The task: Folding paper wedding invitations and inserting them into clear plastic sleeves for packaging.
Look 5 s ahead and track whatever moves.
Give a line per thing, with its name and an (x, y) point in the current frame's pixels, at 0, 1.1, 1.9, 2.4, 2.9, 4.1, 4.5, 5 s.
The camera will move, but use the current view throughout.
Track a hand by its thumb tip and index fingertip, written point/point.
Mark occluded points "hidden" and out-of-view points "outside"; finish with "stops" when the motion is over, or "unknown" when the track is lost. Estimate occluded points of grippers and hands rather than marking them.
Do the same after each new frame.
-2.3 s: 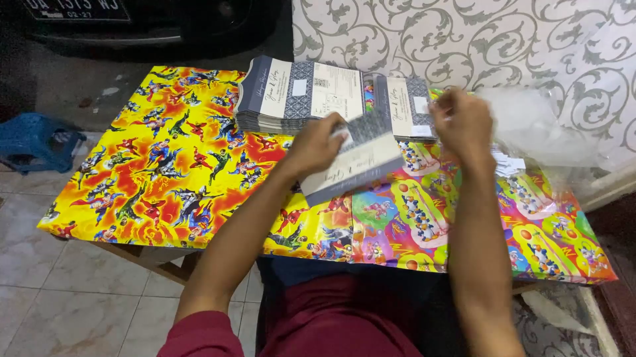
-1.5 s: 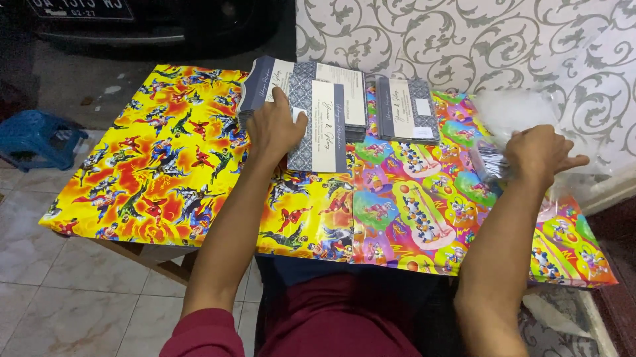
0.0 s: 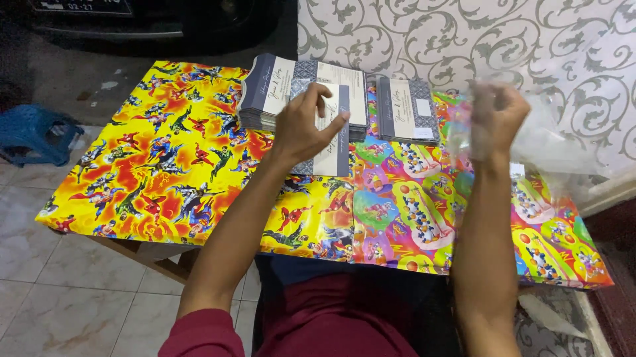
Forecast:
clear plastic sleeve: (482, 121) (375, 116) (375, 110) (371, 109) (374, 101) (365, 99) (364, 100) (360, 104)
left hand: (347, 115)/(329, 99) (334, 122)/(330, 93) (336, 116)/(334, 96) (330, 109)/(332, 95) (328, 104)/(332, 91) (315, 96)/(317, 83) stops
right hand: (475, 80)/(470, 90) (395, 133)/(400, 118) (405, 126)/(415, 108) (432, 99)/(414, 107) (423, 100)/(420, 98) (421, 100)/(416, 88) (416, 105)/(414, 89) (414, 105)/(410, 94)

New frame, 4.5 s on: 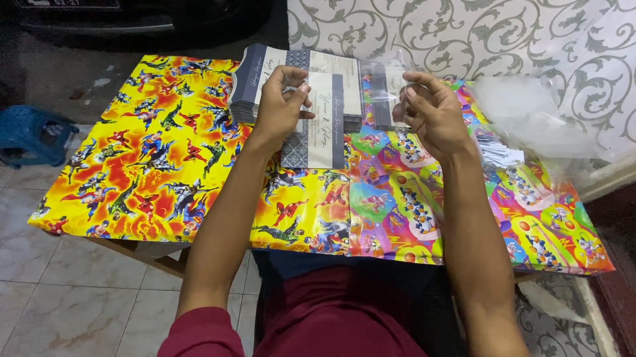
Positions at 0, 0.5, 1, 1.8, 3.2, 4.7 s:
clear plastic sleeve: (356, 89) (352, 93) (350, 85) (356, 102) (321, 134) (316, 143)
left hand: (303, 87)/(306, 74) (303, 84)/(304, 74) (302, 80)/(300, 68) (271, 67)/(315, 103) (338, 103)/(344, 100) (328, 101)/(321, 100)
right hand: (410, 93)/(408, 76) (407, 93)/(403, 82) (396, 101)/(400, 81) (402, 95)/(406, 90) (353, 124)/(357, 105) (352, 127)/(343, 117)

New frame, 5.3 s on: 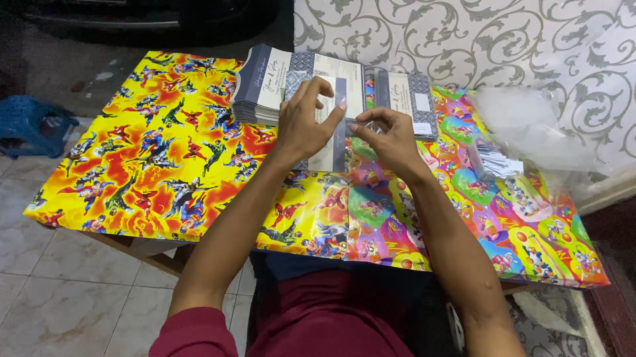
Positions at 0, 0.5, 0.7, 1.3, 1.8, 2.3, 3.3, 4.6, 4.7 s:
folded navy and cream wedding invitation: (314, 122) (314, 122) (314, 122) (314, 122) (314, 122) (314, 122) (314, 122) (320, 113) (334, 101)
clear plastic sleeve: (318, 142) (318, 144) (317, 143) (317, 142) (314, 141) (314, 140) (312, 141) (300, 122) (296, 120)
left hand: (345, 106)/(331, 95) (349, 109)/(336, 115) (342, 110)/(331, 109) (330, 102)/(320, 97) (322, 104)/(320, 93) (309, 101)/(316, 90) (309, 98)/(318, 86) (298, 95)/(305, 77) (300, 96)/(307, 78)
right hand: (351, 127)/(357, 119) (347, 129)/(354, 119) (340, 132)/(348, 122) (347, 129)/(349, 121) (351, 128)/(350, 119) (356, 126)/(352, 113) (354, 126)/(357, 113) (345, 147)/(351, 135) (360, 124)/(367, 112)

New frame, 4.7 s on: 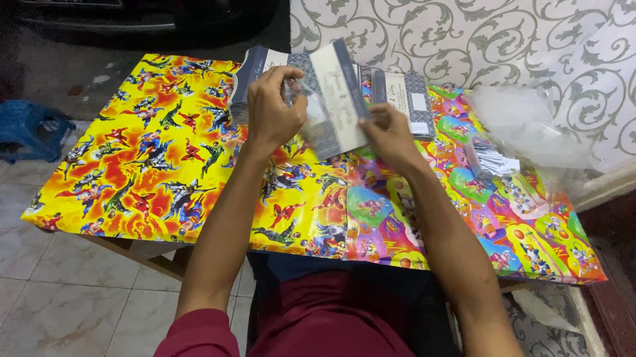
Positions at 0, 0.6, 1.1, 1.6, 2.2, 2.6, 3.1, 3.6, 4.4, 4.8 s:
folded navy and cream wedding invitation: (330, 102) (412, 73) (386, 89) (373, 108) (366, 118) (361, 130) (374, 120) (378, 123) (376, 129) (372, 131)
clear plastic sleeve: (293, 121) (273, 125) (271, 126) (269, 124) (268, 131) (272, 139) (286, 128) (290, 130) (287, 134) (287, 136)
left hand: (297, 98)/(303, 79) (303, 100)/(311, 80) (305, 106)/(316, 83) (307, 107)/(316, 80) (309, 111)/(322, 84) (321, 126)/(337, 90) (349, 149)/(330, 77) (338, 162)/(335, 88) (322, 103)/(327, 92) (325, 105)/(333, 102)
right hand: (356, 124)/(363, 112) (458, 72)/(453, 72) (429, 71)/(420, 76) (406, 85)/(400, 90) (396, 97)/(389, 92) (389, 98)/(384, 101) (406, 96)/(406, 102) (400, 95)/(403, 101) (397, 100)/(399, 107) (396, 102)/(397, 109)

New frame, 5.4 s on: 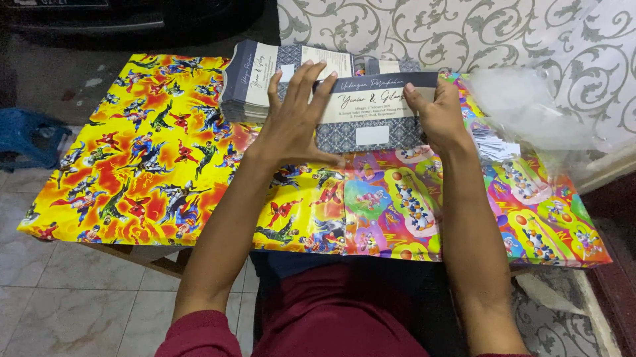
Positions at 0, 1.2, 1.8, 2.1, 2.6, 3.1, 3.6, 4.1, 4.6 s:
folded navy and cream wedding invitation: (376, 112) (364, 114) (361, 120) (358, 122) (365, 114) (353, 105) (341, 110) (330, 116) (321, 123)
left hand: (347, 167)/(335, 74) (347, 166)/(335, 75) (313, 88)/(312, 96) (320, 93)/(317, 86) (337, 162)/(336, 80) (338, 154)/(323, 71) (334, 153)/(327, 74) (336, 156)/(338, 79) (343, 160)/(342, 84)
right hand: (405, 85)/(404, 81) (387, 86)/(390, 84) (386, 90)/(389, 92) (382, 92)/(385, 94) (397, 86)/(397, 78) (407, 85)/(410, 71) (400, 89)/(394, 81) (390, 97)/(387, 86) (375, 105)/(375, 95)

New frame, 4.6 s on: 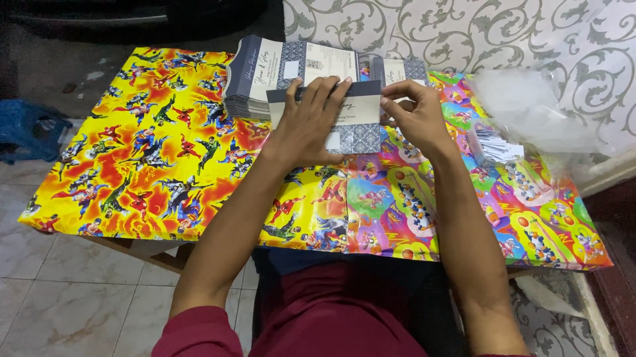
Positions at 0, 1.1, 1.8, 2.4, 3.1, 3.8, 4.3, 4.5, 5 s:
folded navy and cream wedding invitation: (325, 120) (322, 120) (312, 122) (307, 124) (307, 125) (311, 127) (308, 126) (307, 125) (313, 129)
clear plastic sleeve: (303, 123) (307, 122) (308, 123) (309, 124) (309, 125) (313, 127) (311, 126) (310, 126) (316, 129)
left hand: (346, 157)/(348, 82) (351, 159)/(350, 81) (350, 160)/(356, 84) (352, 163)/(360, 87) (352, 161)/(359, 85) (359, 167)/(357, 84) (361, 170)/(348, 76) (355, 124)/(328, 66) (336, 102)/(320, 83)
right hand: (380, 103)/(379, 94) (375, 109)/(382, 91) (368, 115)/(376, 94) (366, 116)/(369, 97) (367, 116)/(366, 111) (359, 127)/(356, 115) (363, 127)/(358, 116) (362, 127)/(360, 120) (374, 116)/(365, 111)

